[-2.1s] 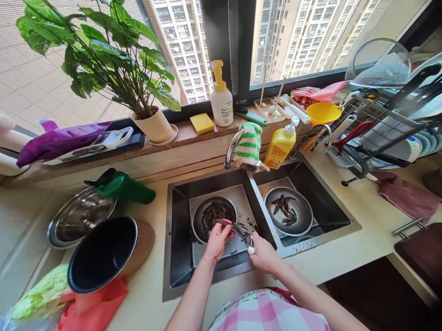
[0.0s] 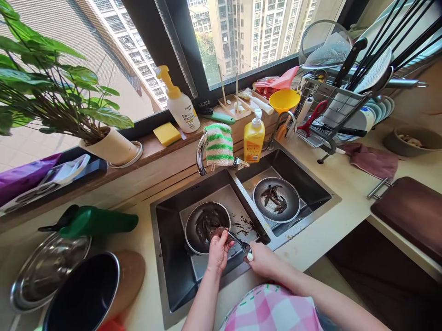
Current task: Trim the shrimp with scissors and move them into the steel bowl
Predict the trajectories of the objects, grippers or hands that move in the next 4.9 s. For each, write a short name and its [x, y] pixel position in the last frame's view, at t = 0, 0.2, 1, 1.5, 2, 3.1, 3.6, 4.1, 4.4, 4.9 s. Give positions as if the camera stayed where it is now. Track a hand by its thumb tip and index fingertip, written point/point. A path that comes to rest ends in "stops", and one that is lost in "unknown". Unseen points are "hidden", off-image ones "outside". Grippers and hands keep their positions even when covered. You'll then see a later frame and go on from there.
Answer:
white-handled kitchen scissors: [247, 249] [248, 251] [254, 252] [254, 253] [254, 253] [278, 244] stops
dark raw shrimp: [221, 232] [223, 232] [224, 233] [224, 236] [225, 239] [228, 241] [227, 242] [228, 239] stops
left hand: [228, 232]/[228, 230] [228, 231]/[228, 230] [231, 237]/[230, 231] [233, 238]/[229, 234] [237, 242]/[232, 239] [234, 244]/[233, 239] [231, 244]/[230, 241] [229, 241]/[227, 235] stops
right hand: [248, 260]/[249, 253] [245, 259]/[247, 255] [252, 267]/[253, 259] [253, 268]/[255, 262] [255, 268]/[256, 260] [260, 249]/[253, 233] [242, 243]/[237, 245] [232, 245]/[228, 235] [232, 242]/[229, 234] [232, 241]/[231, 242]

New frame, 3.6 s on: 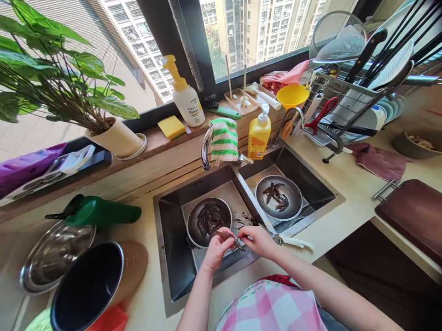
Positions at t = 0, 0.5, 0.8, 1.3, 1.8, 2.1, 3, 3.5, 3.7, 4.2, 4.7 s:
dark raw shrimp: [229, 236] [230, 233] [230, 232] [229, 232] [228, 230] [226, 230] [227, 227] stops
left hand: [233, 239]/[232, 235] [231, 235]/[229, 230] [232, 235]/[230, 228] [233, 235]/[232, 229] [233, 231]/[230, 226] [233, 231]/[230, 226] [234, 227]/[233, 223] [236, 226]/[236, 225] [237, 226]/[237, 225] [236, 226]/[234, 224] [235, 226]/[233, 224]
right hand: [244, 238]/[238, 240] [233, 239]/[230, 230] [234, 237]/[231, 229] [234, 235]/[233, 237] [235, 231]/[232, 225] [235, 230]/[232, 225] [238, 225]/[236, 228] [238, 223]/[238, 231] [238, 221]/[237, 229] [239, 225]/[236, 228] [240, 225]/[238, 228]

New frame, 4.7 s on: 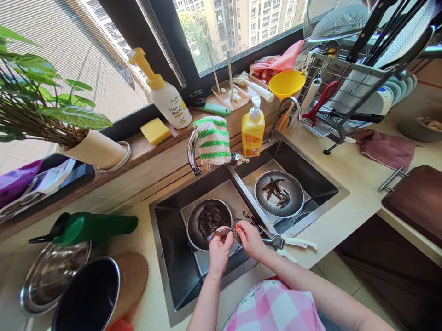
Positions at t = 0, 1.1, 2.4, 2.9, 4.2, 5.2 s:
dark raw shrimp: [222, 233] [211, 241] [224, 237] [226, 237] [220, 238] [199, 241]
left hand: [233, 233]/[231, 230] [220, 240]/[220, 233] [233, 238]/[231, 235] [235, 237]/[233, 235] [231, 238]/[228, 233] [203, 237]/[203, 237]
right hand: [238, 229]/[236, 234] [247, 232]/[240, 224] [235, 239]/[235, 235] [236, 238]/[236, 237] [239, 225]/[240, 228] [231, 215]/[231, 217]

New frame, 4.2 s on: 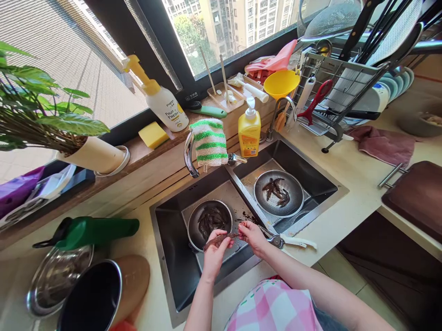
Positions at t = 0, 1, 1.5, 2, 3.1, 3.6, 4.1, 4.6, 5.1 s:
white-handled kitchen scissors: [280, 242] [280, 242] [280, 242] [280, 242] [278, 241] [256, 235] [242, 236] [242, 238] [245, 241]
dark raw shrimp: [219, 239] [200, 242] hidden hidden hidden hidden hidden hidden hidden
dark raw shrimp: hidden hidden hidden [216, 226] [225, 246] [219, 253] [209, 242] [212, 241] [217, 241]
left hand: [230, 238]/[227, 234] [203, 238]/[204, 238] [217, 234]/[219, 230] [223, 229]/[225, 227] [227, 238]/[227, 239] [224, 247]/[226, 244] [214, 244]/[216, 238] [219, 243]/[223, 239] [223, 242]/[226, 246]
right hand: [237, 226]/[240, 229] [230, 215]/[231, 217] [230, 218]/[231, 216] [254, 223]/[253, 221] [287, 251]/[277, 235] [261, 244]/[252, 228] [239, 244]/[237, 237] [247, 243]/[242, 233] [248, 248]/[246, 239]

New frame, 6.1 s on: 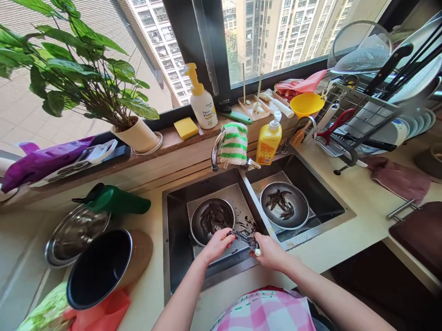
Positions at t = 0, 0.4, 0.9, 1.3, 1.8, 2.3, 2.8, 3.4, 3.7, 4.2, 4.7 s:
white-handled kitchen scissors: [254, 245] [260, 246] [279, 253] stops
right hand: [254, 254]/[256, 245] [259, 256]/[263, 249] [277, 262]/[279, 241] [249, 246]/[246, 231] [238, 241]/[235, 237] [238, 239]/[236, 238] [237, 237]/[236, 241] [236, 233]/[237, 240] [236, 233]/[238, 240] [238, 235]/[238, 240] [240, 233]/[239, 237]

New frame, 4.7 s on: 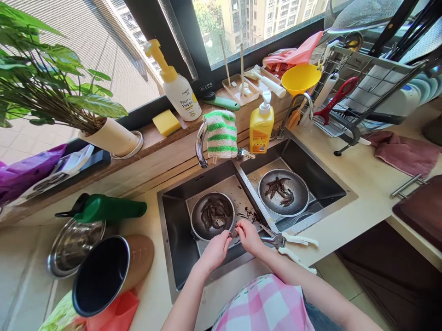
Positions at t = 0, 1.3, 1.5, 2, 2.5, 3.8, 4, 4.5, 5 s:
white-handled kitchen scissors: [282, 241] [282, 241] [282, 241] [282, 241] [282, 241] [276, 233] [269, 214] [247, 224] [249, 227]
dark raw shrimp: [233, 233] [207, 217] hidden hidden hidden hidden hidden hidden hidden
left hand: [231, 238]/[232, 243] [209, 217]/[210, 214] [201, 233]/[203, 232] [216, 219]/[214, 218] [219, 223]/[215, 221] [224, 230]/[226, 230] [223, 228]/[225, 226] [219, 236]/[223, 233] [220, 236]/[225, 231]
right hand: [238, 227]/[238, 232] [245, 217]/[244, 218] [234, 210]/[235, 210] [234, 216]/[234, 215] [232, 217]/[232, 218] [283, 246]/[275, 225] [268, 233]/[260, 217] [251, 232]/[246, 224] [253, 234]/[247, 227]

